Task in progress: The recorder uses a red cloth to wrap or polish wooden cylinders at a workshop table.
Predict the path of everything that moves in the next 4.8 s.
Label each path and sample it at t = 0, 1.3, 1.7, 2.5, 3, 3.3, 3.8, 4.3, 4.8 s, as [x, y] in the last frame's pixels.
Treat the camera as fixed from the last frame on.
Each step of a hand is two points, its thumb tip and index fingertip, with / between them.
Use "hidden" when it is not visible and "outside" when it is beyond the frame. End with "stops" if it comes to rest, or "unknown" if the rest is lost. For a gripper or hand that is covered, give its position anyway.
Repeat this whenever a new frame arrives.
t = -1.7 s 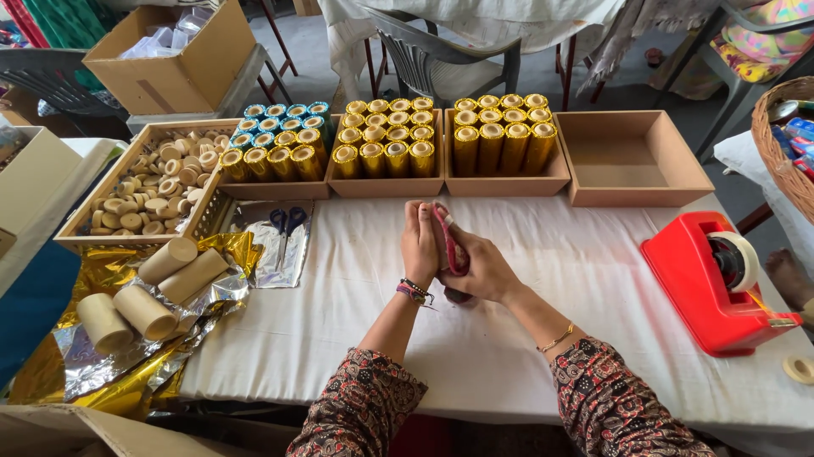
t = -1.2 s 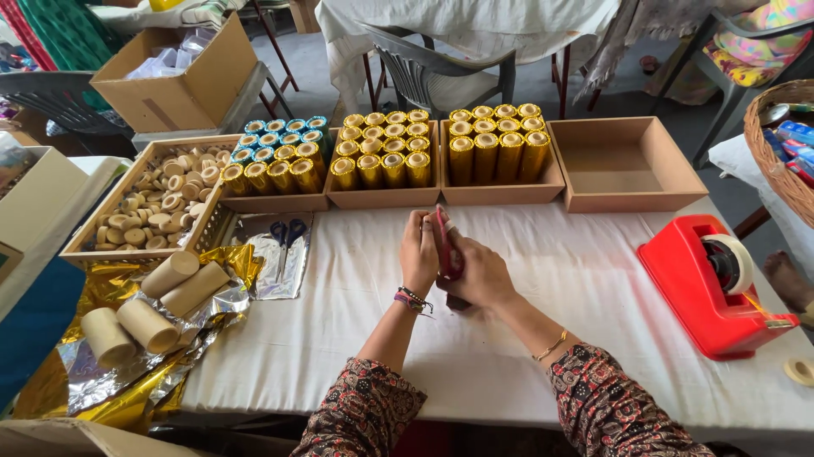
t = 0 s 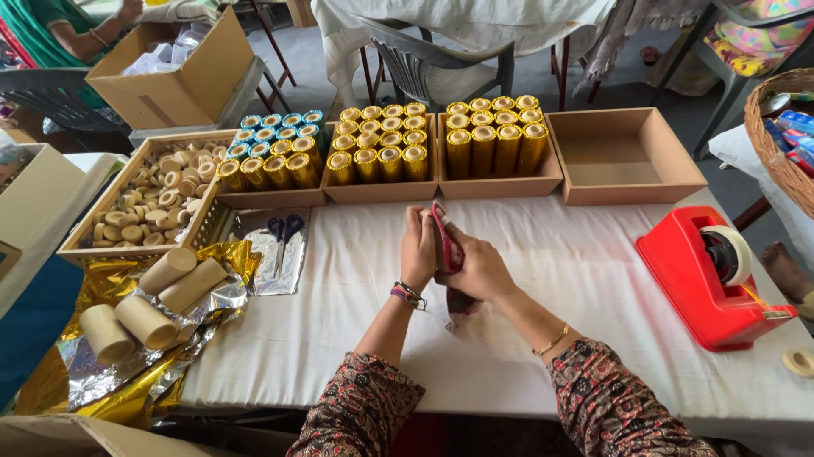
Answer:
red patterned cloth: [449, 254] [457, 255] [458, 258] [474, 233] [499, 215] [487, 220] [482, 224] [471, 224] [476, 221]
plain wooden cylinder: [435, 241] [433, 236] [434, 218] [445, 227] [451, 224] [341, 198] [349, 198] stops
plain wooden cylinder: [168, 269] [168, 269] [168, 269] [168, 269] [168, 269] [168, 269] [168, 269] [169, 251] [170, 233]
left hand: [426, 212]/[428, 211] [413, 208]/[428, 211] [449, 219]/[422, 212] [426, 205]/[418, 208] [462, 237]/[443, 217] [358, 210]/[334, 206] [278, 194]/[261, 182] [188, 251]/[196, 232] [195, 245]/[201, 233]
right hand: [438, 280]/[441, 212] [430, 278]/[437, 214] [446, 246]/[441, 216] [456, 234]/[460, 200] [489, 208]/[495, 194] [476, 215]/[484, 197] [471, 223]/[477, 204] [458, 230]/[467, 211] [463, 226]/[468, 209]

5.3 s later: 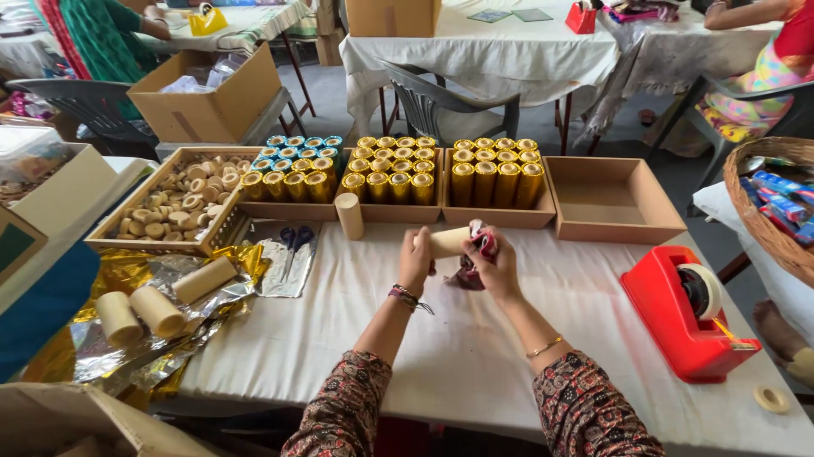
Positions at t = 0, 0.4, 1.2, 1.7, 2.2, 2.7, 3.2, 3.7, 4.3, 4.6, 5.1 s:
red patterned cloth: [477, 254] [476, 270] [491, 275] [497, 276] [485, 274] [475, 267] [454, 270] [461, 269] [463, 269] [483, 276] [467, 269]
plain wooden cylinder: [449, 242] [453, 241] [467, 250] [474, 247] [460, 244] [445, 250] [428, 255] [433, 250] [438, 248] [456, 242] [438, 250]
left hand: [426, 229]/[429, 237] [446, 239]/[439, 228] [467, 263]/[462, 235] [470, 265]/[472, 241] [456, 253]/[449, 236] [433, 240]/[428, 233] [407, 234]/[418, 250] [409, 233]/[421, 244] [414, 236]/[420, 246] [453, 249]/[444, 234] [415, 237]/[423, 241]
right hand: [467, 239]/[470, 236] [474, 238]/[473, 245] [489, 237]/[484, 247] [496, 236]/[493, 242] [481, 239]/[481, 247] [462, 251]/[473, 246] [443, 265]/[455, 254] [446, 260]/[461, 252] [447, 257]/[462, 253] [477, 242]/[481, 249] [452, 266]/[460, 258]

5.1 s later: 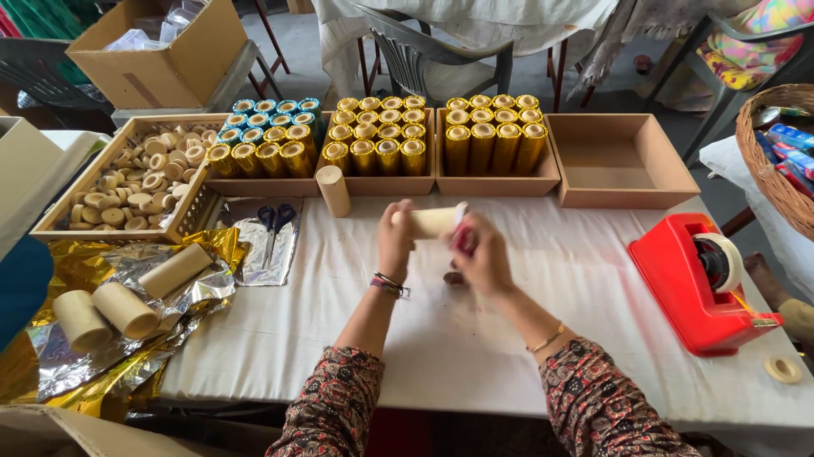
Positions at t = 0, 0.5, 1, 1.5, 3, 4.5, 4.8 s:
red patterned cloth: [463, 240] [453, 243] [462, 235] [480, 246] [470, 240] [423, 224] [444, 217]
plain wooden cylinder: [431, 223] [426, 228] [434, 224] [451, 213] [443, 220] [405, 211] [428, 222]
left hand: [404, 206]/[413, 210] [401, 204]/[413, 221] [408, 207]/[420, 221] [442, 216]/[432, 202] [416, 201]/[420, 211] [390, 212]/[400, 201] [427, 218]/[428, 208]
right hand: [446, 238]/[455, 229] [440, 235]/[452, 230] [445, 228]/[460, 228] [471, 210]/[479, 213] [457, 223]/[461, 220] [421, 256]/[416, 228] [444, 230]/[433, 212]

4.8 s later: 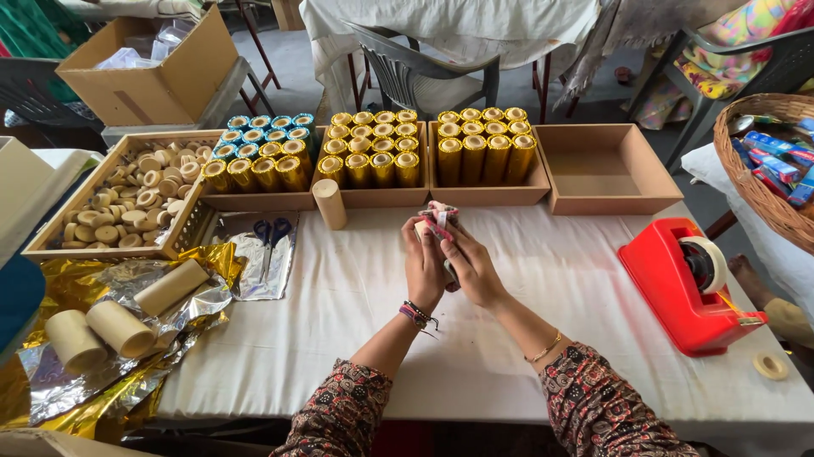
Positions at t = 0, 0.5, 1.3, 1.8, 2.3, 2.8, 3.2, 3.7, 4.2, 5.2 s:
red patterned cloth: [440, 228] [441, 229] [466, 251] [464, 267] [466, 262] [450, 266] [441, 277] [456, 279] [463, 284] [461, 288]
plain wooden cylinder: [425, 234] [428, 237] [436, 228] [446, 239] [445, 240] [430, 255] [420, 257] [428, 257] stops
left hand: [424, 230]/[424, 220] [426, 235]/[424, 220] [446, 229]/[428, 221] [431, 227]/[425, 231] [423, 221]/[424, 220] [412, 217]/[418, 231] [399, 211]/[413, 234] [405, 214]/[410, 238] [396, 219]/[412, 238] [399, 216]/[422, 230]
right hand: [441, 242]/[429, 225] [442, 239]/[436, 214] [461, 225]/[462, 213] [462, 224]/[454, 225] [460, 226]/[451, 226] [445, 284]/[436, 244] [431, 290]/[428, 253] stops

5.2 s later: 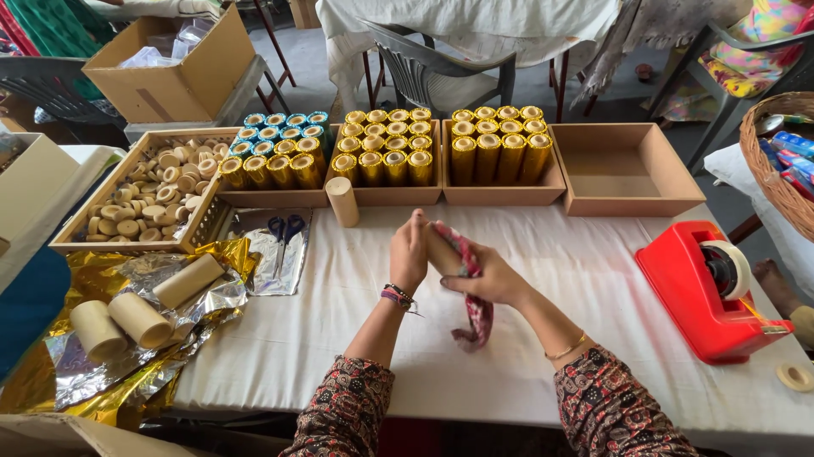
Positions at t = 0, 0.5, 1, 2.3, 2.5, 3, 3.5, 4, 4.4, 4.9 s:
red patterned cloth: [473, 286] [464, 288] [470, 291] [464, 266] [487, 242] [480, 262] [488, 261] [495, 259] [481, 265] [479, 270]
plain wooden cylinder: [441, 251] [439, 258] [437, 255] [446, 255] [464, 274] [451, 224] [470, 226] [478, 221] [370, 197] [369, 197]
left hand: [412, 213]/[435, 227] [427, 215]/[433, 234] [422, 215]/[433, 240] [424, 217]/[431, 214] [453, 230]/[466, 227] [422, 216]/[433, 211] [474, 242]/[458, 220] [477, 236]/[469, 210] [392, 202]/[374, 184] [436, 202]/[444, 188]
right hand: [443, 288]/[439, 247] [440, 292]/[440, 246] [449, 285]/[447, 247] [445, 248]/[440, 233] [461, 235]/[465, 238] [465, 230]/[477, 218] [493, 211]/[493, 212] [499, 203]/[497, 210] [460, 231]/[471, 223] [461, 237]/[469, 226]

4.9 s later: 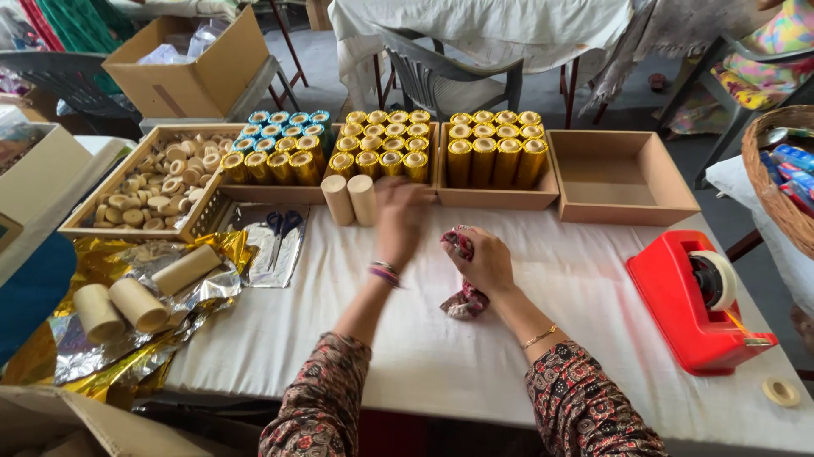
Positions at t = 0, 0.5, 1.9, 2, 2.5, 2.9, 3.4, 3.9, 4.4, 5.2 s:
red patterned cloth: [462, 277] [458, 283] [454, 280] [457, 282] [450, 276] [447, 269] [478, 274] [485, 270] [478, 274] [456, 272]
plain wooden cylinder: [187, 270] [187, 270] [187, 270] [185, 269] [366, 215] [413, 239] [448, 231] [459, 232] [450, 229] [424, 239]
left hand: [422, 209]/[430, 196] [433, 303]/[433, 277] [199, 271]/[187, 252] [189, 285]/[173, 260] [390, 196]/[363, 181] [408, 213]/[409, 217] [434, 222]/[434, 213] [457, 239]/[452, 215] [447, 232]/[441, 208] [409, 216]/[425, 234]
right hand: [444, 244]/[454, 234] [433, 262]/[447, 248] [440, 273]/[450, 246] [442, 269]/[450, 244] [428, 257]/[437, 248] [432, 255]/[439, 237] [476, 223]/[485, 217] [492, 216]/[494, 217] [478, 217]/[481, 219] [439, 245]/[453, 234]

